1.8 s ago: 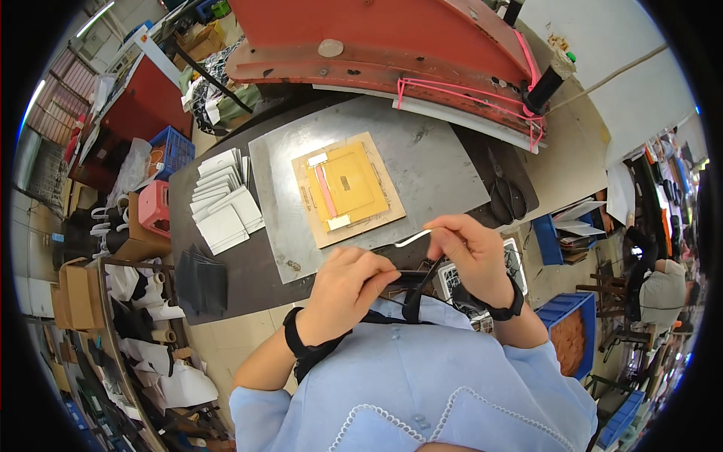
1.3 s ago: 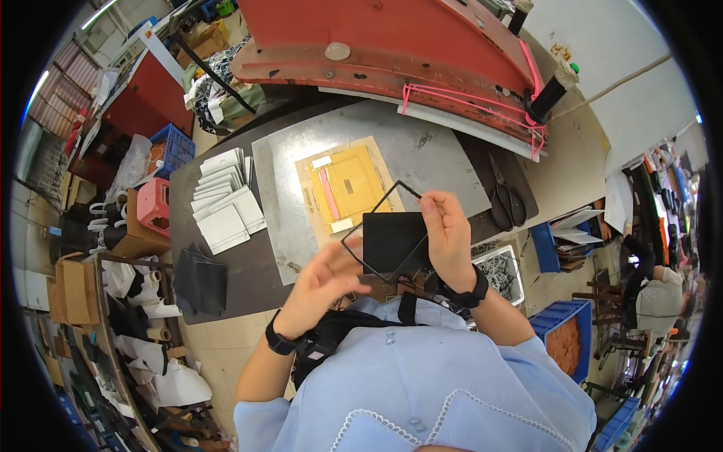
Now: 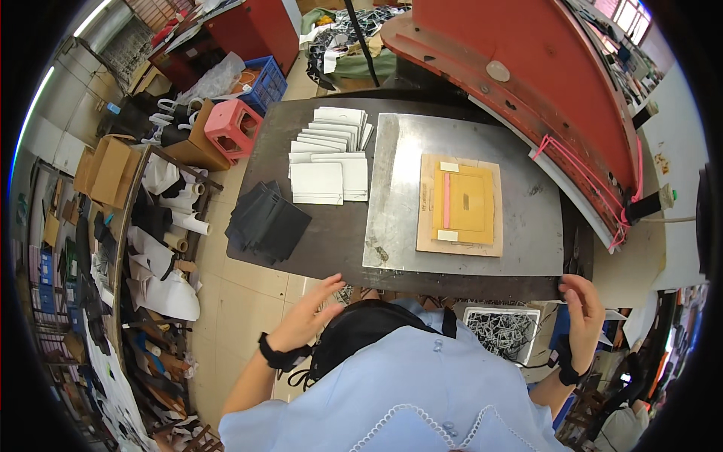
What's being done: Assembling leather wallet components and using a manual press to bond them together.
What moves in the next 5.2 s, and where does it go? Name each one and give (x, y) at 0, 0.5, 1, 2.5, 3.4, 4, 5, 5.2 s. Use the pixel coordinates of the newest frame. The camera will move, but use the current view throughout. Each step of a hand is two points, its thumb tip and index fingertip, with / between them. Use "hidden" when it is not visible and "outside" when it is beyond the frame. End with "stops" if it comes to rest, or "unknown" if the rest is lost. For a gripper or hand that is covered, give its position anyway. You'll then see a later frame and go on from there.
black leather wallet panel with white backing: (316, 181) (316, 181) (316, 181) (410, 282) (463, 204) stops
left hand: (334, 303)/(339, 288) (336, 321)/(345, 303) unknown
right hand: (568, 293)/(567, 280) (444, 284)/(436, 273) (389, 293)/(382, 282) (438, 240)/(436, 220) (476, 200)/(479, 198) (475, 200)/(479, 198) (483, 206)/(488, 191) (483, 212)/(487, 196)

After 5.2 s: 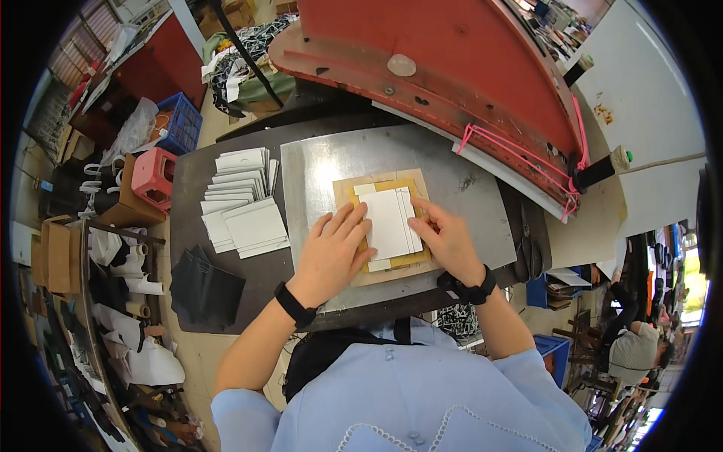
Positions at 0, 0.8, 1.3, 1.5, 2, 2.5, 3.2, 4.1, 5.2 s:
red press swing arm: (450, 68) (450, 68) (450, 68) (450, 68) (450, 68) (450, 64) (465, 142) (415, 167) (467, 127)
left hand: (369, 253)/(367, 225) (374, 251)/(378, 216) (374, 253)/(376, 213) (373, 253)/(376, 213) (363, 242)/(361, 202) (356, 316)/(364, 300) (487, 360)/(515, 308) (294, 372)/(317, 327) (549, 324)/(559, 250)
right hand: (412, 224)/(413, 204) (405, 229)/(404, 206) (402, 247)/(403, 210) (406, 256)/(398, 232) (512, 193)/(533, 170) (583, 156)/(591, 151) (629, 212)/(626, 190) (604, 217)/(582, 214) unknown

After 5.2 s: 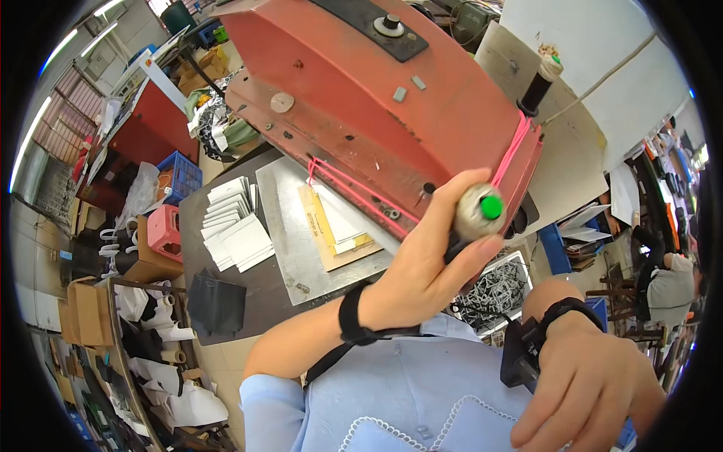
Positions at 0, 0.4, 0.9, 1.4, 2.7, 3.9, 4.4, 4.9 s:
red press swing arm: (390, 107) (377, 68) stops
black leather wallet panel with white backing: (342, 218) (342, 218) (347, 208) (346, 209) (354, 247) hidden (227, 308) (227, 308)
black leather wallet panel with white backing: (246, 241) (246, 241) (246, 241) (246, 241) (246, 241) (233, 245) (347, 242) (350, 210)
left hand: (491, 251)/(473, 172) (412, 248)/(416, 214) (336, 243)/(329, 217) (330, 230)/(326, 206) (330, 241)/(336, 239) (227, 245)/(221, 245) (321, 256)/(316, 243) (331, 242)/(326, 218)
right hand: (621, 430)/outside (619, 421)/(603, 419) (373, 254)/(361, 233) (364, 241)/(355, 216) (415, 225)/(410, 218) (382, 279)/(377, 267) (371, 240)/(369, 241) (370, 206)/(370, 191)

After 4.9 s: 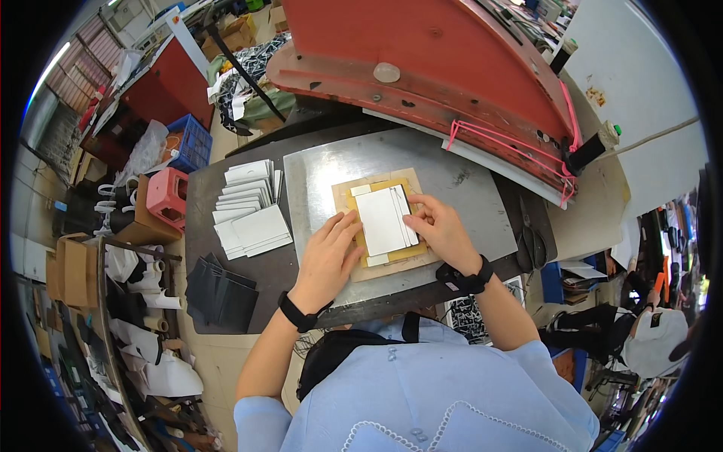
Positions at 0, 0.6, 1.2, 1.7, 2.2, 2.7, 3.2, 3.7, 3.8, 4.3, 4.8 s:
red press swing arm: (436, 70) (436, 70) (436, 70) (436, 70) (436, 70) (436, 70) (436, 70) (441, 64) (437, 62) (441, 84) (429, 135)
left hand: (360, 250)/(359, 225) (363, 238)/(362, 214) (368, 246)/(363, 212) (370, 248)/(368, 217) (379, 248)/(378, 218) (377, 249)/(382, 216) (375, 247)/(381, 216) (386, 267)/(382, 235) (383, 297)/(381, 272) (434, 335)/(445, 312) (492, 361)/(483, 262)
right hand: (407, 219)/(408, 202) (408, 221)/(408, 203) (409, 219)/(410, 201) (412, 222)/(412, 206) (406, 224)/(404, 208) (403, 234)/(401, 210) (408, 252)/(401, 235) (589, 134)/(594, 128) (582, 130)/(587, 126) (566, 186)/(583, 166) (627, 164)/(620, 142)

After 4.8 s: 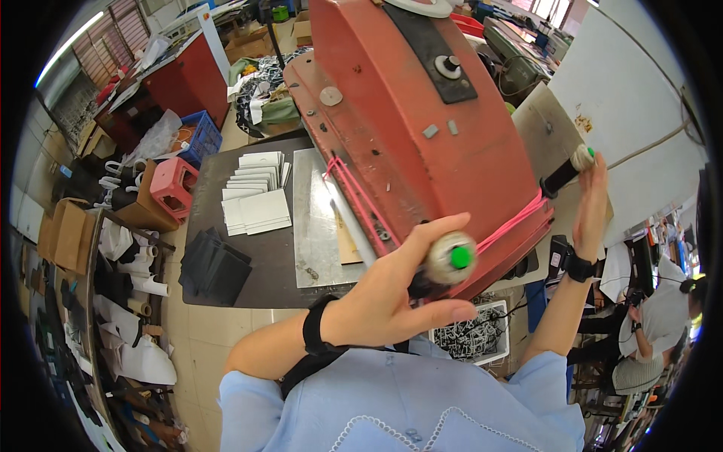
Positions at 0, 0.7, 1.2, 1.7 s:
red press swing arm: (420, 141) (400, 160) (399, 163) (419, 144)
left hand: (463, 313)/(452, 221) (280, 274)/(312, 252) (266, 285)/(312, 251) (464, 312)/(456, 216)
right hand: (599, 169)/(595, 154) (569, 183)/(552, 178) (575, 181)/(551, 167) (601, 159)/(594, 148)

